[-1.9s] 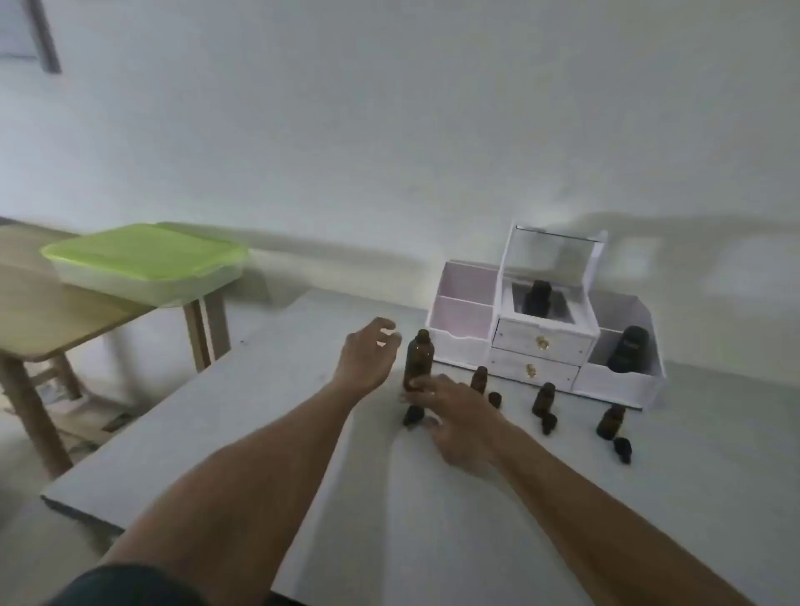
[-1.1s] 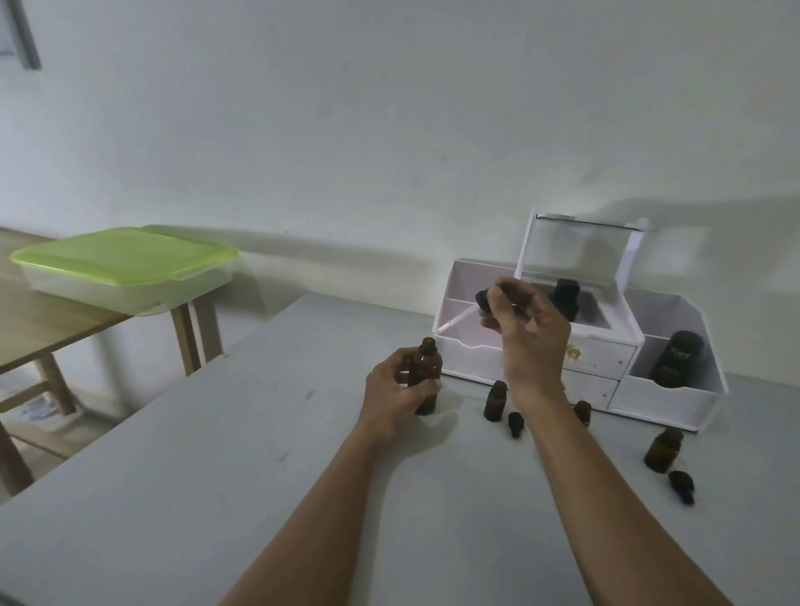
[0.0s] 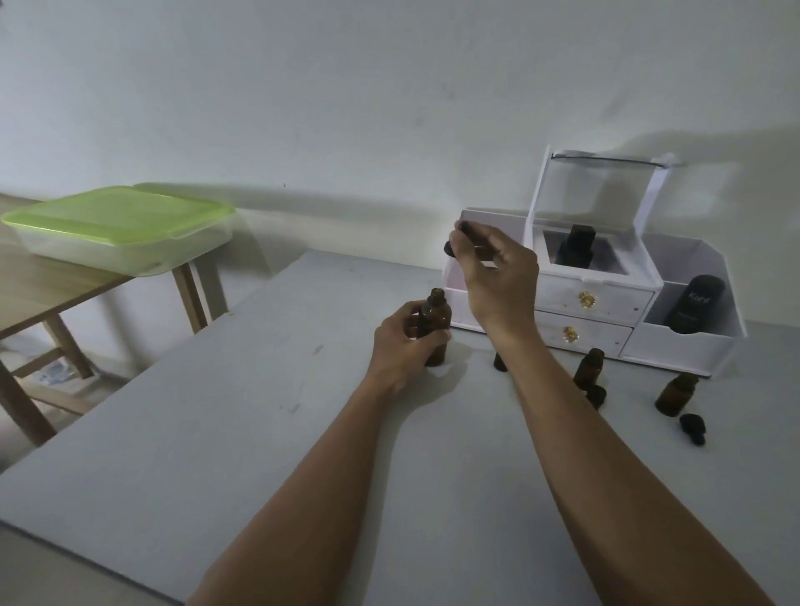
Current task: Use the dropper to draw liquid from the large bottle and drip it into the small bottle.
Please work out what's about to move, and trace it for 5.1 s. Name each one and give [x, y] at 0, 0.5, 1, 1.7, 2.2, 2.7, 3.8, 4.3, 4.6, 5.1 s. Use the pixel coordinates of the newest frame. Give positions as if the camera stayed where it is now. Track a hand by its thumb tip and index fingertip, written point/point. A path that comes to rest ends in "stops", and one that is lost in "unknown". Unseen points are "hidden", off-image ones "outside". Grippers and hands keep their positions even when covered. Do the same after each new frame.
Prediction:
large glass dropper with black cap: [452, 247] [435, 294] [434, 295] [446, 261] [552, 238] [561, 268] [535, 290] [531, 289] [546, 262] [492, 224]
left hand: [448, 334]/[439, 309] [445, 330]/[440, 311] [447, 331]/[440, 311] [448, 336]/[442, 311] [457, 361]/[451, 350] [526, 355]/[493, 322] [512, 352]/[504, 332] [510, 354]/[502, 333] [505, 365]/[485, 338] [444, 340]/[406, 305]
right hand: [459, 230]/[459, 222] [435, 275]/[435, 275] [434, 274]/[433, 275] [446, 241]/[444, 246] [566, 218]/[562, 220] [572, 247]/[568, 248] [542, 272]/[540, 281] [535, 270]/[533, 275] [552, 240]/[550, 243] [503, 203]/[503, 203]

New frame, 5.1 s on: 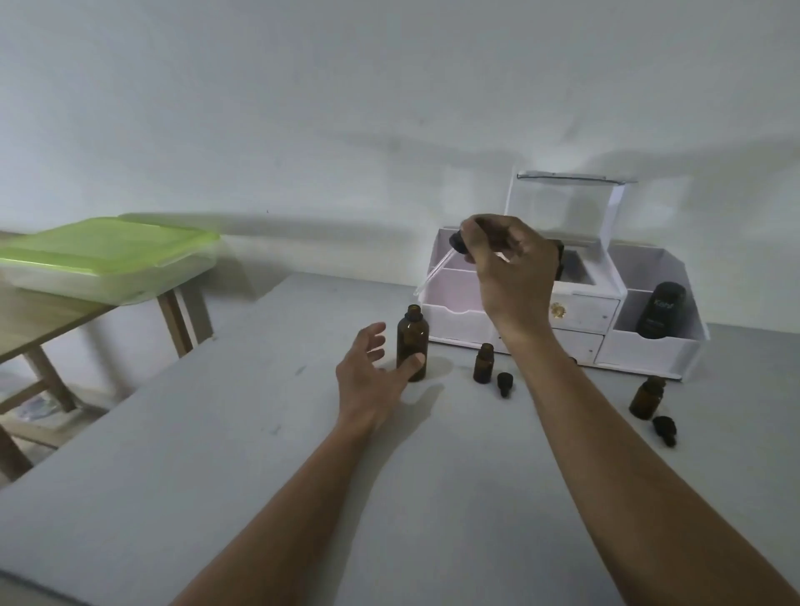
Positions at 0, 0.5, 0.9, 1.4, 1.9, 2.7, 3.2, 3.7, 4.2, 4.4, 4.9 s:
large glass dropper with black cap: [459, 242] [437, 261] [419, 279] [413, 308] [415, 294] [524, 265] [521, 282] [511, 295] [508, 301] [508, 301] [510, 275]
left hand: [422, 355]/[385, 323] [432, 350]/[409, 323] [430, 353]/[410, 327] [429, 353]/[413, 328] [431, 353]/[411, 332] [473, 388]/[459, 370] [499, 367]/[475, 336] [492, 367]/[483, 349] [490, 365]/[481, 347] [488, 366]/[480, 348] [488, 381]/[471, 354]
right hand: [467, 223]/[467, 222] [439, 241]/[438, 241] [420, 260]/[418, 263] [412, 289]/[410, 294] [414, 275]/[414, 280] [530, 243]/[527, 242] [526, 260]/[522, 263] [511, 273]/[508, 278] [510, 281]/[508, 287] [509, 280]/[507, 289] [511, 253]/[510, 254]

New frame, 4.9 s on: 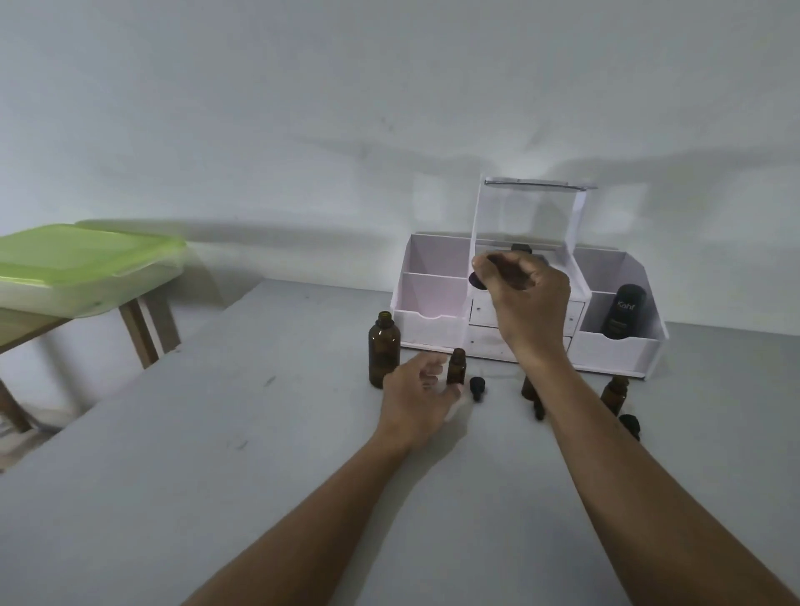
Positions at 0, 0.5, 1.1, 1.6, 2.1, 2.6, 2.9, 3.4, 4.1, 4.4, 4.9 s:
large glass dropper with black cap: [479, 280] [430, 258] [416, 253] [396, 273] [387, 317] [386, 315] [391, 274] [472, 258] [484, 297] [474, 304] [472, 305]
left hand: [461, 385]/[444, 359] [388, 376]/[361, 345] [403, 363]/[382, 337] [403, 363]/[380, 339] [403, 365]/[385, 342] [402, 365]/[383, 347] [403, 372]/[369, 330] [453, 396]/[435, 374] [470, 374]/[462, 358] [468, 372]/[460, 355] [463, 369]/[455, 353]
right hand: [480, 258]/[479, 259] [434, 240]/[435, 235] [412, 230]/[416, 230] [393, 254]/[394, 256] [383, 298]/[383, 303] [383, 295]/[383, 299] [386, 252]/[389, 257] [473, 233]/[474, 241] [484, 276]/[486, 283] [473, 282]/[475, 292] [470, 283]/[473, 295]

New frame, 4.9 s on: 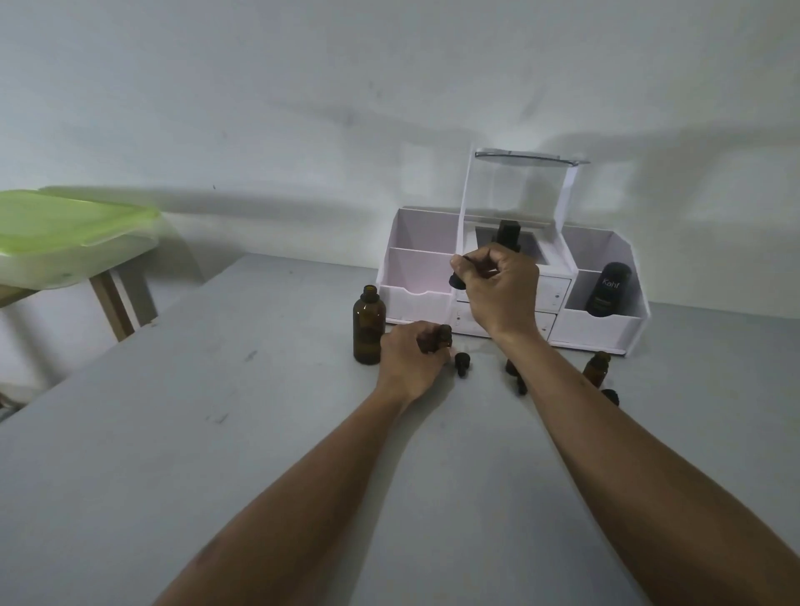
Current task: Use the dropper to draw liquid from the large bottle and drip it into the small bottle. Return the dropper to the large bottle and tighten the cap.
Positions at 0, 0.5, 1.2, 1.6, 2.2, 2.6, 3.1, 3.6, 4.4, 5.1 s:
large glass dropper with black cap: [458, 280] [454, 234] [397, 236] [372, 291] stops
small black dropper cap: [462, 364] [462, 364] [462, 364] [462, 364] [462, 364] [463, 352] [493, 299] [469, 307] [445, 322] [445, 324]
left hand: [447, 345]/[439, 329] [439, 372]/[419, 340] [393, 342]/[363, 304] [389, 340]/[368, 314] [397, 367]/[385, 358] [440, 371]/[423, 334] [454, 355]/[428, 319] [450, 350]/[444, 333] [442, 347]/[448, 335] [442, 349]/[444, 332]
right hand: [457, 257]/[459, 269] [454, 208]/[457, 215] [394, 213]/[397, 212] [364, 278]/[370, 276] [474, 366]/[458, 354] [452, 365]/[460, 344] [482, 317]/[481, 299] [458, 321]/[455, 305] [442, 319]/[444, 297] [447, 322]/[447, 300]

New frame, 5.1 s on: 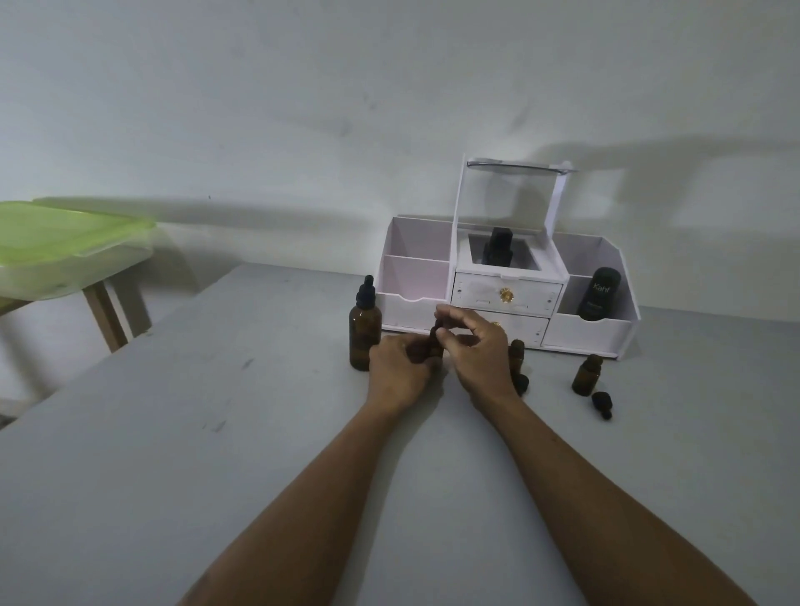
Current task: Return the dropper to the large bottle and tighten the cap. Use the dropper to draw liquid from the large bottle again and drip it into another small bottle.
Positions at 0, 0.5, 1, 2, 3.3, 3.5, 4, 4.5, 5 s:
large glass dropper with black cap: [366, 295] [366, 295] [366, 295] [367, 299] [490, 211] [546, 246] [556, 281] [543, 296] [521, 321]
left hand: [436, 355]/[438, 338] [435, 357]/[440, 341] [436, 356]/[440, 341] [373, 352]/[332, 312] [451, 327]/[433, 297] [512, 350]/[488, 319] [533, 366]/[503, 332] [526, 361]/[511, 338] [521, 361]/[513, 341]
right hand: [440, 328]/[440, 306] [432, 327]/[437, 314] [438, 331]/[437, 311] [353, 280]/[364, 272] [488, 185]/[489, 183] [543, 222]/[543, 224] [557, 257]/[558, 258] [544, 272]/[545, 270] [519, 300]/[519, 299]

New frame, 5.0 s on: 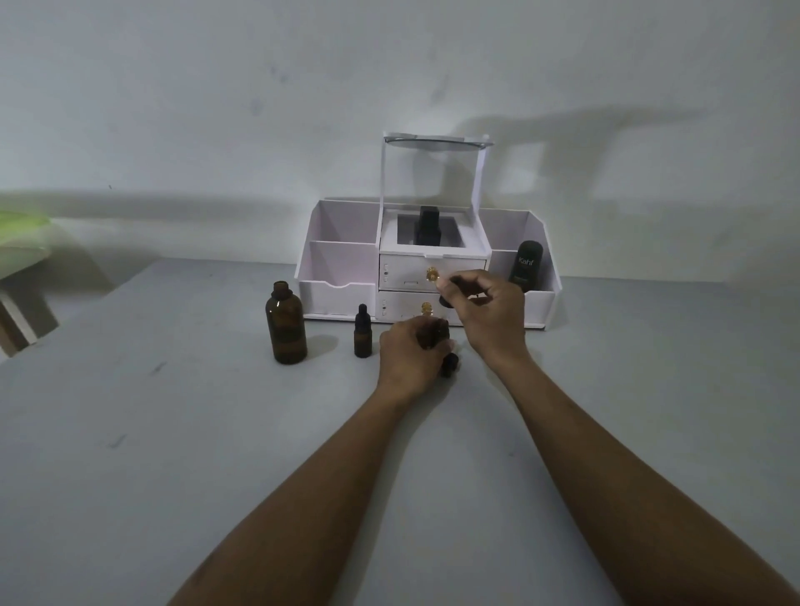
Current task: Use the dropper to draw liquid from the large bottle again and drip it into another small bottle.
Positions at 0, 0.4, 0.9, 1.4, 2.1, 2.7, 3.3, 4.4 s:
large glass dropper with black cap: [449, 299] [450, 298] [449, 294] [431, 237] [307, 220] [288, 289] [285, 284] [478, 251]
left hand: [451, 339]/[444, 319] [449, 339]/[442, 320] [450, 339]/[442, 318] [388, 360]/[378, 342] [309, 330]/[263, 295] [300, 328]/[281, 305] [300, 331]/[282, 307] [459, 346]/[430, 313]
right hand: [442, 278]/[444, 277] [443, 277]/[447, 283] [441, 271]/[447, 274] [425, 208]/[431, 201] [290, 192]/[294, 190] [265, 271]/[270, 274] [263, 262]/[270, 267] [470, 224]/[474, 225]

